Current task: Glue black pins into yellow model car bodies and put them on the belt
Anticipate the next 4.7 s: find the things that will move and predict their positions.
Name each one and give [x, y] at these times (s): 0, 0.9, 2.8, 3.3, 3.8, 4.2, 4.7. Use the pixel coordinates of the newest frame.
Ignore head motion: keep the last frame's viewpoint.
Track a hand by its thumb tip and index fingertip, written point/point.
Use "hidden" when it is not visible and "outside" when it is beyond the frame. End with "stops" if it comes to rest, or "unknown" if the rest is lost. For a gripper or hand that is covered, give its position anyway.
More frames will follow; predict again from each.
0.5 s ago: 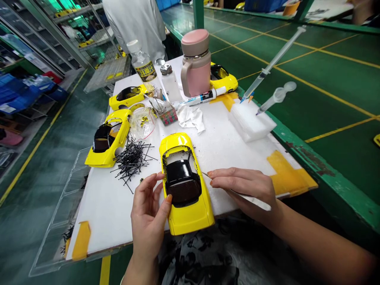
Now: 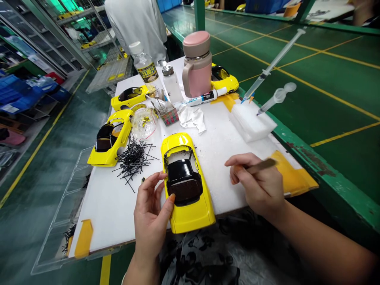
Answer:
metal tweezers: [255, 168] [202, 93] [163, 68] outside [223, 183] [204, 183] [208, 191]
white cloth: [192, 117] [187, 113] [172, 82] [244, 74] [239, 169] [235, 168] [235, 168]
right hand: [232, 166]/[221, 166] [197, 103]/[198, 104] [163, 73]/[166, 66] [230, 29]/[218, 36] [217, 182]/[203, 173] [219, 184]/[199, 170] [219, 185]/[199, 173]

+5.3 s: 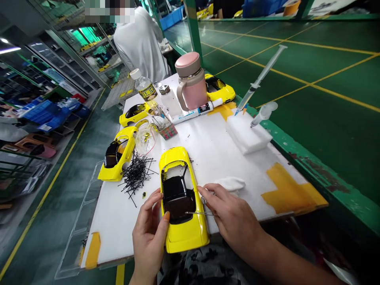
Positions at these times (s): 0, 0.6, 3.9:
yellow model car body: [181, 199] [182, 198] [362, 259]
metal tweezers: [201, 213] hidden outside
white cloth: [230, 184] [226, 162] [217, 144]
left hand: [165, 211]/[159, 197] [166, 211]/[159, 197] [152, 210]/[151, 200]
right hand: [215, 201]/[195, 188] [234, 165]/[219, 148] outside

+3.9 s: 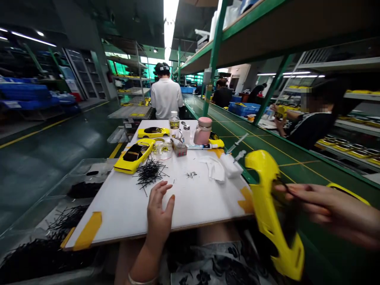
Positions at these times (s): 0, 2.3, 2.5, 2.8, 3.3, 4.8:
yellow model car body: [349, 192] [204, 183] [200, 183] [200, 183] [197, 186] [194, 190]
metal tweezers: [285, 187] hidden hidden [260, 171] hidden [227, 185]
syringe with purple needle: [239, 156] hidden hidden [246, 172] hidden [212, 190]
left hand: [171, 194]/[171, 188] [189, 192]/[195, 181] [189, 194]/[196, 179] [194, 191]/[202, 181] [193, 190]/[204, 181] [173, 174]/[176, 174]

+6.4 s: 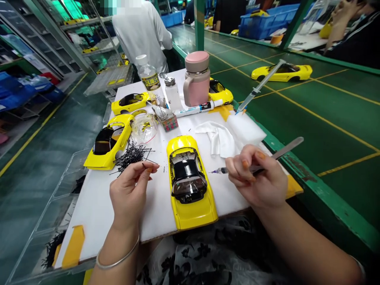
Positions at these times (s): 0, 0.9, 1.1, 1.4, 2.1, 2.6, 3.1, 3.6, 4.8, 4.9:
metal tweezers: [276, 156] [274, 154] [272, 152] [320, 123] [249, 206] [236, 211] [226, 214] [223, 215] [233, 220] [233, 216]
syringe with purple needle: [239, 169] [236, 170] [236, 169] [292, 126] [277, 121] stops
thin black pin: [151, 163] [147, 167] [148, 167] [142, 166] [168, 200] [196, 237] [202, 192] [201, 189] hidden hidden
left hand: [151, 167]/[153, 165] [150, 167]/[151, 166] [150, 167]/[152, 166] [148, 167]/[151, 165] [167, 217]/[174, 213] [191, 243]/[192, 243] [164, 199]/[156, 184] [176, 195]/[165, 173] [180, 197]/[169, 167] [179, 196]/[167, 167]
right hand: [255, 150]/[250, 169] [251, 154]/[249, 173] [256, 147]/[258, 165] [318, 92]/[308, 116] [238, 219]/[228, 205] [212, 226]/[204, 233] [203, 196]/[201, 201] [203, 193]/[201, 198] [213, 196]/[204, 197] [214, 194]/[203, 196]

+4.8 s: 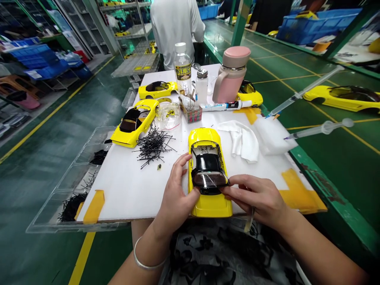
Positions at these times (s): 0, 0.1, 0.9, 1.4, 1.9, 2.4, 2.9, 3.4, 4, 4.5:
yellow model car body: [208, 171] [208, 172] [208, 173] [209, 173] [204, 172] [190, 173] stops
metal tweezers: [250, 218] [251, 215] [282, 150] [261, 144] [265, 143] [242, 142] [232, 148] [231, 149] [228, 154] [228, 154]
left hand: [197, 185]/[191, 156] [197, 185]/[190, 155] [202, 182]/[190, 154] [202, 172]/[203, 154] [207, 159]/[204, 154] [192, 157]/[191, 152] [179, 152]/[179, 147] stops
right hand: [231, 192]/[222, 190] [232, 190]/[221, 190] [266, 140]/[253, 145] [237, 143]/[238, 144] [238, 141]/[239, 143] [220, 146]/[223, 147] [215, 151]/[216, 152] [214, 152]/[215, 154] [213, 156]/[212, 157] [213, 155]/[212, 158]

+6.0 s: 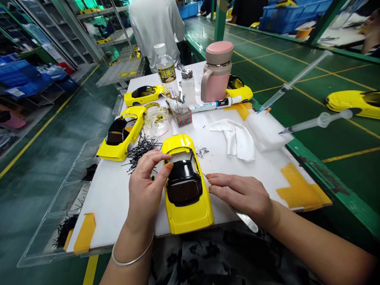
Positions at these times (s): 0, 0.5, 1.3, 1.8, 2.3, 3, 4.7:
yellow model car body: [185, 183] [185, 183] [185, 183] [185, 183] [185, 183] [185, 183] outside
metal tweezers: [235, 207] [234, 208] [215, 195] [211, 196] [207, 203] [209, 199] hidden
left hand: [170, 164]/[170, 158] [171, 164]/[171, 159] [170, 164]/[171, 159] [169, 164]/[170, 159] [170, 164]/[171, 159] [170, 164]/[171, 159] [158, 156]/[156, 152]
right hand: [220, 192]/[205, 192] [220, 191]/[207, 192] [217, 185]/[204, 173] [215, 186]/[203, 173] [213, 189]/[203, 174] [215, 187]/[202, 173] outside

